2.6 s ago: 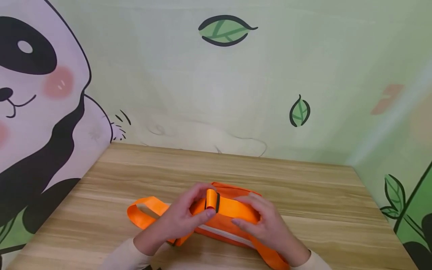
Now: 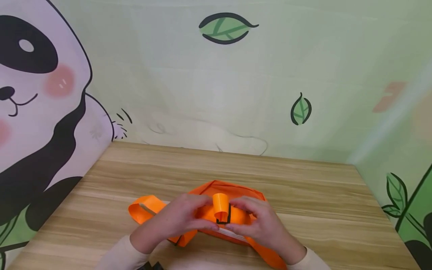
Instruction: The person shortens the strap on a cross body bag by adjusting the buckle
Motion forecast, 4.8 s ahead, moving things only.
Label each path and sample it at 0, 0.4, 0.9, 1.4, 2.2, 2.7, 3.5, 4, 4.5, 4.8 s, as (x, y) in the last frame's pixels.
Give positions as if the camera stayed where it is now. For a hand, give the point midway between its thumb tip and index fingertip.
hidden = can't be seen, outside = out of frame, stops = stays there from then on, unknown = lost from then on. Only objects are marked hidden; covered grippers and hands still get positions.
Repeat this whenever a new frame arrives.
left hand: (215, 212) (211, 212) (188, 209) (183, 207) (220, 206) (218, 203) (218, 201) (214, 195) stops
right hand: (224, 210) (226, 210) (233, 207) (234, 206) (227, 205) (227, 207) (223, 206) (227, 205) (227, 205) (224, 205)

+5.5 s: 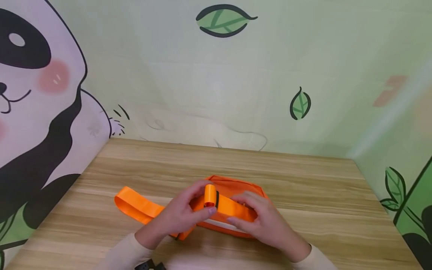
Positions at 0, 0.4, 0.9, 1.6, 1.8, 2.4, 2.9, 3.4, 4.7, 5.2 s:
left hand: (215, 195) (213, 194) (218, 198) (212, 192) (213, 194) (218, 203) (218, 209) (215, 209) (225, 200) (221, 196)
right hand: (224, 205) (227, 203) (221, 205) (227, 203) (226, 203) (222, 204) (220, 207) (223, 208) (231, 199) (237, 199)

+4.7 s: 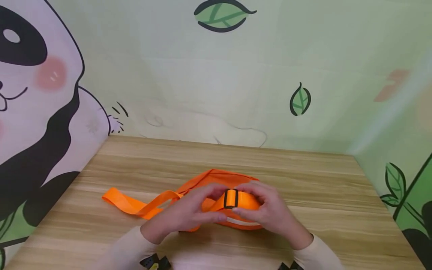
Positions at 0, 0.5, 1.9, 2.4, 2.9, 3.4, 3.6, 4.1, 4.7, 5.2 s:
left hand: (225, 197) (220, 193) (220, 188) (220, 187) (226, 195) (221, 192) (222, 196) (222, 203) (221, 203) (196, 197)
right hand: (230, 196) (237, 196) (230, 198) (231, 196) (226, 198) (231, 198) (229, 199) (227, 199) (231, 200) (242, 196)

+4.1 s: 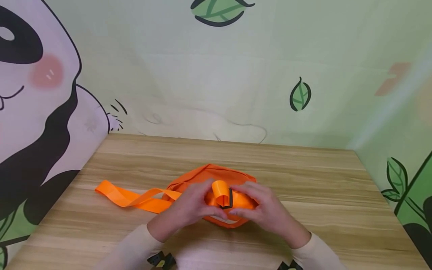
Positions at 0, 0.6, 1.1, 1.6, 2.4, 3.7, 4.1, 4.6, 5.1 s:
orange cross body bag: (218, 192) (217, 194) (218, 192) (221, 192) (223, 192) (230, 186) (238, 186) stops
left hand: (222, 200) (220, 200) (195, 194) (229, 198) (216, 197) (190, 200) (175, 195) (166, 191) (168, 189)
right hand: (226, 196) (231, 197) (241, 193) (241, 193) (247, 196) (285, 185) (308, 175) (313, 172) (312, 177)

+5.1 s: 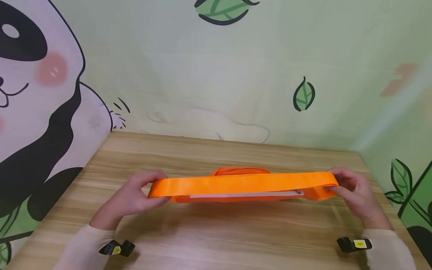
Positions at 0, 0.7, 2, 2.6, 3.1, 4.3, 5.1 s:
left hand: (170, 188) (163, 187) (162, 183) (162, 184) (164, 185) (169, 191) (172, 192)
right hand: (315, 178) (315, 180) (312, 183) (308, 187) (303, 189) (298, 201) (298, 191)

